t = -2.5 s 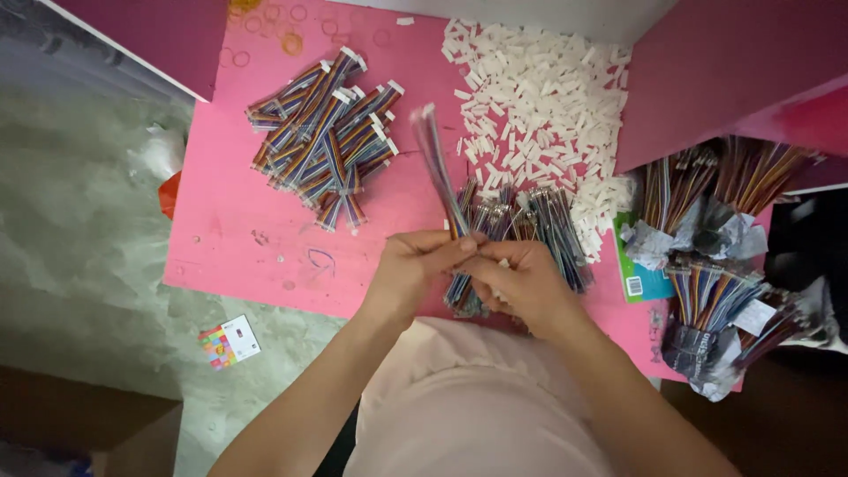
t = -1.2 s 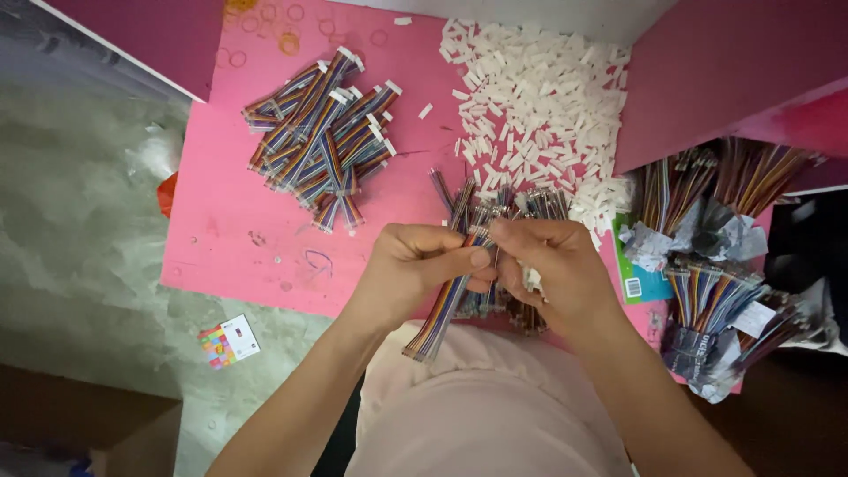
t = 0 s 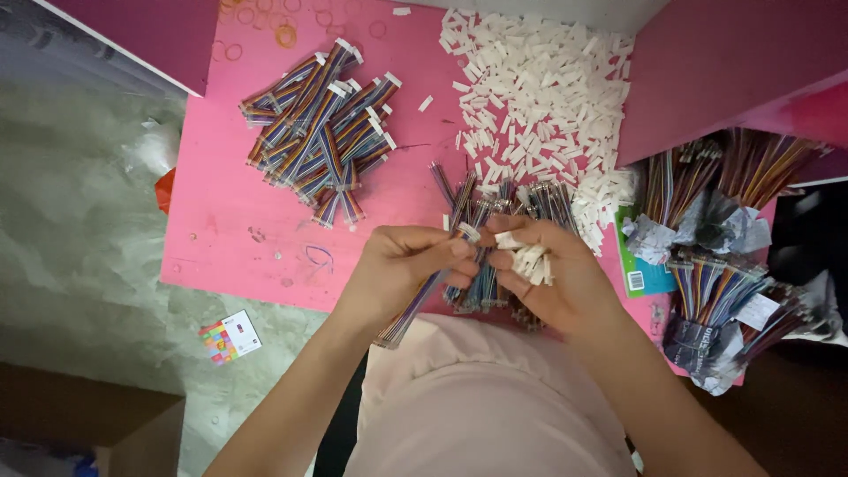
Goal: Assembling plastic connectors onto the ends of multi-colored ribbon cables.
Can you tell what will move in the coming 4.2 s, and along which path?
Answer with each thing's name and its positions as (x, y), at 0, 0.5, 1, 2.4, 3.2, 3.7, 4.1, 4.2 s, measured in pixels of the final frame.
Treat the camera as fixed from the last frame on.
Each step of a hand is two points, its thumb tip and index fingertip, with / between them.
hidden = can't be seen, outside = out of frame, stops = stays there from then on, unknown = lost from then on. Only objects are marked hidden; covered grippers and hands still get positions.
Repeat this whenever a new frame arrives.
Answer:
multi-colored ribbon cable: (427, 289) (433, 304) (429, 310) (412, 307) (421, 299) (438, 279) (433, 274) (373, 187)
handful of white plastic connectors: (530, 262) (525, 287) (537, 293) (540, 271) (533, 270) (528, 263) (521, 267) (540, 266)
white plastic connector: (505, 238) (486, 260) (492, 267) (489, 277) (486, 273) (482, 261) (475, 262) (430, 167)
left hand: (457, 241)/(470, 248) (472, 270)/(485, 273) (478, 285)/(490, 287) (474, 289)/(472, 299) (467, 285)/(471, 302) (472, 275)/(463, 299) (449, 270)/(441, 273) (415, 186)/(403, 196)
right hand: (519, 234)/(499, 225) (499, 256)/(482, 252) (505, 262)/(485, 263) (500, 279)/(493, 277) (494, 278)/(488, 271) (492, 267)/(485, 264) (482, 263)/(474, 257) (511, 233)/(504, 232)

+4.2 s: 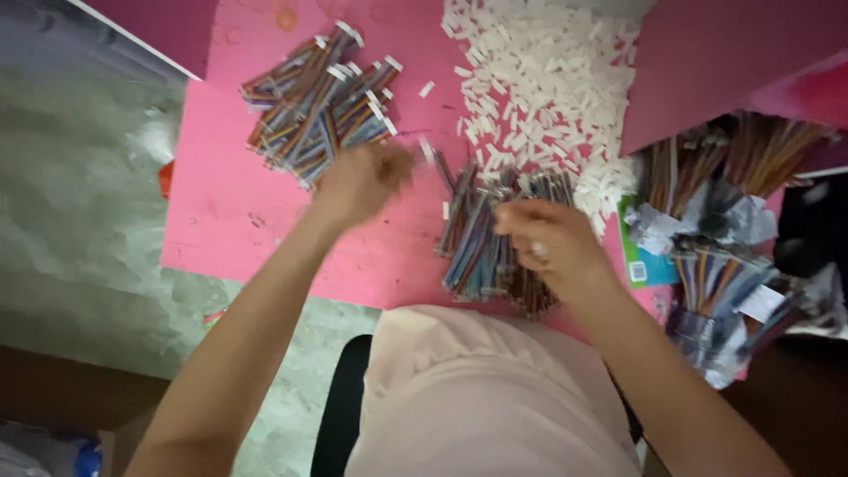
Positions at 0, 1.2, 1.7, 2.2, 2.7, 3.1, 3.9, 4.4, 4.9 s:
multi-colored ribbon cable: (368, 170) (342, 113) stops
multi-colored ribbon cable: hidden hidden hidden (471, 192) (466, 185) (434, 216) (452, 286) stops
handful of white plastic connectors: (538, 249) (516, 271) (485, 279) (514, 298) (515, 293) (502, 300) (540, 266) (533, 260) (530, 262)
left hand: (412, 170)/(400, 181) (443, 255)/(437, 243) (464, 268)/(449, 262) (483, 260)/(499, 266) (480, 259)/(498, 267) (414, 152)/(439, 154) (487, 242)/(494, 251) (485, 245)/(492, 254) (483, 249)/(490, 255)
right hand: (508, 216)/(501, 216) (495, 241)/(482, 254) (464, 242)/(462, 270) (486, 278)/(486, 293) (485, 271)/(492, 289) (463, 296)/(459, 304) (516, 213)/(510, 248) (514, 206)/(500, 246) (503, 210)/(503, 256)

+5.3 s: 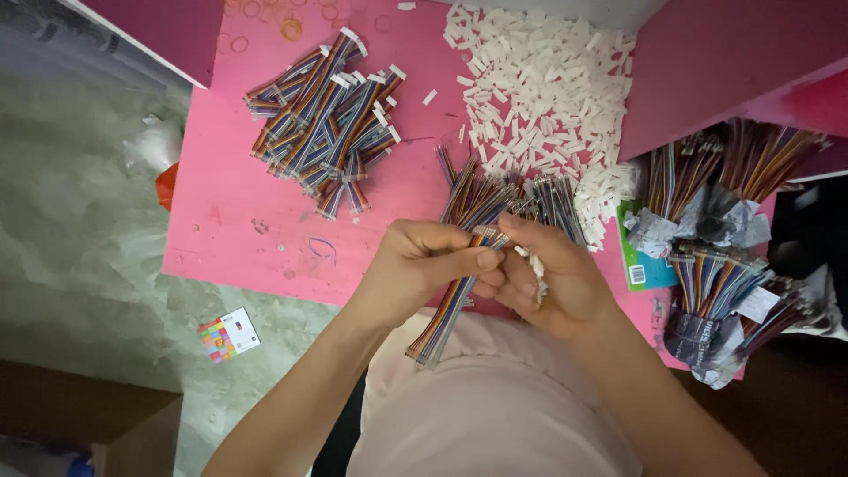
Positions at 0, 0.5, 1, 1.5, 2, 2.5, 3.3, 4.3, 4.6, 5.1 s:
multi-colored ribbon cable: (454, 295) (442, 294) (440, 293) (443, 312) (432, 298) (419, 305) (413, 300) (417, 300) (417, 301) (431, 286)
handful of white plastic connectors: (535, 272) (529, 276) (533, 268) (526, 287) (528, 290) (553, 296) (557, 298) (534, 259) (528, 255) (528, 265)
white plastic connector: hidden hidden (500, 232) (508, 277) (494, 260) (501, 274) (496, 275) (492, 267) (488, 256) (487, 265)
left hand: (485, 256)/(493, 263) (480, 246)/(494, 259) (474, 250)/(484, 262) (489, 282)/(496, 292) (479, 268)/(491, 271) (473, 286)/(472, 299) (476, 286)/(473, 297) (479, 284)/(470, 295) (482, 278)/(479, 291) (468, 279)/(468, 300)
right hand: (516, 217)/(517, 266) (505, 222)/(477, 241) (521, 225)/(495, 222) (491, 245)/(473, 260) (500, 251)/(478, 250) (514, 277)/(501, 266) (512, 277)/(494, 272) (503, 269)/(495, 266) (499, 262)/(492, 259) (494, 274)/(490, 264)

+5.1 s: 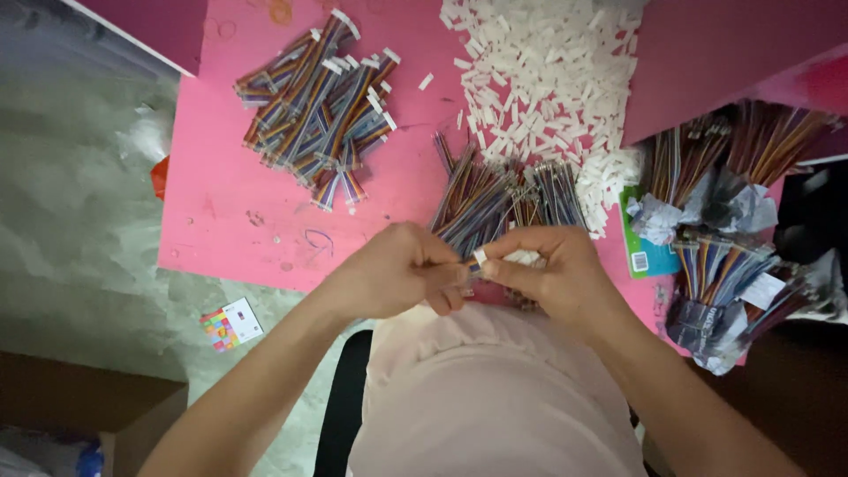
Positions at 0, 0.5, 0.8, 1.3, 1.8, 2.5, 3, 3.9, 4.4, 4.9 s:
multi-colored ribbon cable: (424, 281) (432, 268) (408, 261) (396, 234) (354, 81) stops
multi-colored ribbon cable: hidden hidden hidden hidden hidden hidden (482, 221) (449, 281) (444, 288) (441, 278)
handful of white plastic connectors: (523, 258) (526, 251) (540, 275) (529, 270) (540, 247) (507, 274) (503, 285) (537, 260) (535, 267) (532, 260)
white plastic connector: (480, 258) (484, 250) (491, 243) (470, 214) (352, 28) stops
left hand: (462, 273)/(463, 294) (472, 259)/(461, 285) (471, 269)/(463, 253) (436, 238)/(458, 216) (425, 264)/(417, 245) (447, 269)/(435, 259) (462, 284)/(464, 262) (482, 244)/(486, 252) (482, 252)/(488, 258) (475, 236)/(485, 248)
right hand: (489, 268)/(484, 258) (495, 254)/(489, 250) (502, 243)/(493, 244) (498, 233)/(487, 230) (522, 208)/(504, 215) (487, 242)/(474, 254) (482, 257)/(486, 277) (522, 206)/(518, 260) (513, 207)/(508, 260) (529, 192)/(478, 204)

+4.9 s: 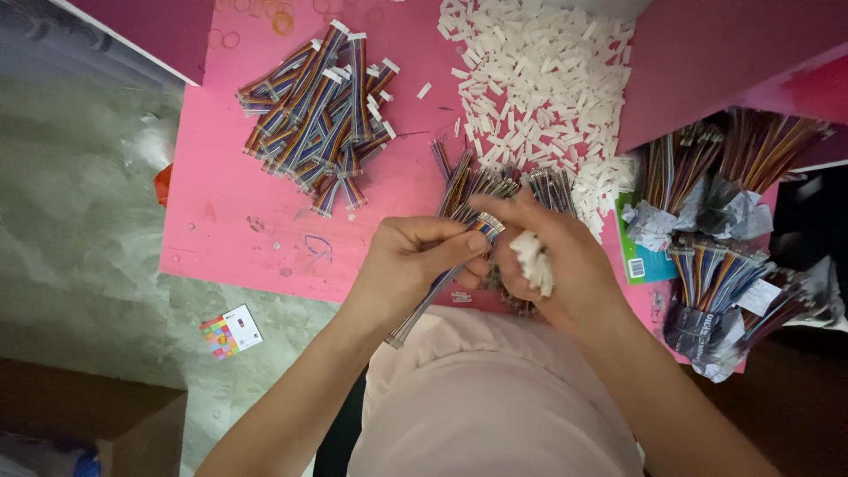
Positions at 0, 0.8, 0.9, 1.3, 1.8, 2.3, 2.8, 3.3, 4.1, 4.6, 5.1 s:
multi-colored ribbon cable: (443, 281) (433, 291) (433, 291) (413, 295) (411, 293) (413, 292) (408, 290) (409, 293) (415, 296) (428, 284) (437, 275)
handful of white plastic connectors: (533, 262) (524, 280) (525, 285) (535, 291) (552, 291) (552, 291) (551, 291) (545, 260) (540, 259) (532, 260) (524, 264)
left hand: (476, 239)/(486, 251) (473, 258)/(486, 264) (472, 256)/(484, 261) (466, 271)/(469, 281) (470, 279)/(467, 289) (471, 280)/(466, 292) (469, 277)/(463, 291) (472, 279)/(467, 293) (473, 281)/(465, 296) (475, 266)/(473, 280) (463, 273)/(454, 295)
right hand: (529, 195)/(478, 207) (503, 251)/(479, 237) (494, 265)/(476, 260) (507, 265)/(484, 261) (515, 269)/(495, 260) (513, 266)/(498, 257) (511, 264)/(492, 255) (506, 266)/(489, 259) (502, 267)/(488, 263) (490, 264)/(486, 257) (484, 270)/(477, 259)

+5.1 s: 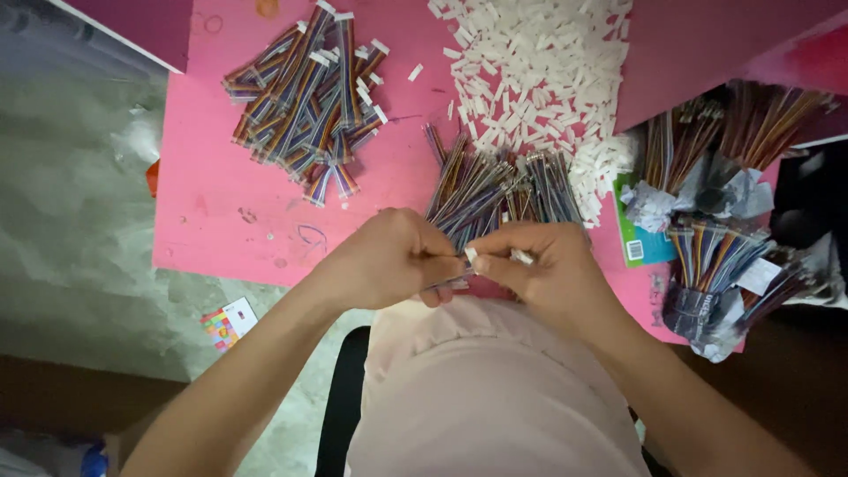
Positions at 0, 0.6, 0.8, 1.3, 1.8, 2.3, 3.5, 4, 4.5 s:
multi-colored ribbon cable: (431, 269) (437, 255) (433, 253) (370, 140) (397, 140) stops
multi-colored ribbon cable: hidden hidden hidden hidden hidden (431, 203) (454, 203) (436, 216) (454, 275)
handful of white plastic connectors: (522, 256) (532, 243) (525, 240) (560, 235) (487, 271) (493, 270) (507, 246) (493, 281) (541, 267)
white plastic connector: hidden (496, 242) (488, 241) (383, 87) (412, 94) stops
left hand: (460, 267)/(452, 288) (468, 264)/(453, 278) (462, 259)/(439, 270) (415, 220)/(404, 197) (441, 245)/(435, 239) (401, 229)/(397, 225) (467, 242)/(473, 248) (419, 150)/(439, 154) (488, 239)/(496, 246)
right hand: (481, 263)/(474, 252) (496, 242)/(485, 241) (486, 239)/(475, 235) (556, 179)/(526, 202) (465, 227)/(458, 257) (465, 231)/(447, 235) (473, 249)/(480, 264) (460, 301)/(458, 306) (513, 193)/(516, 236)

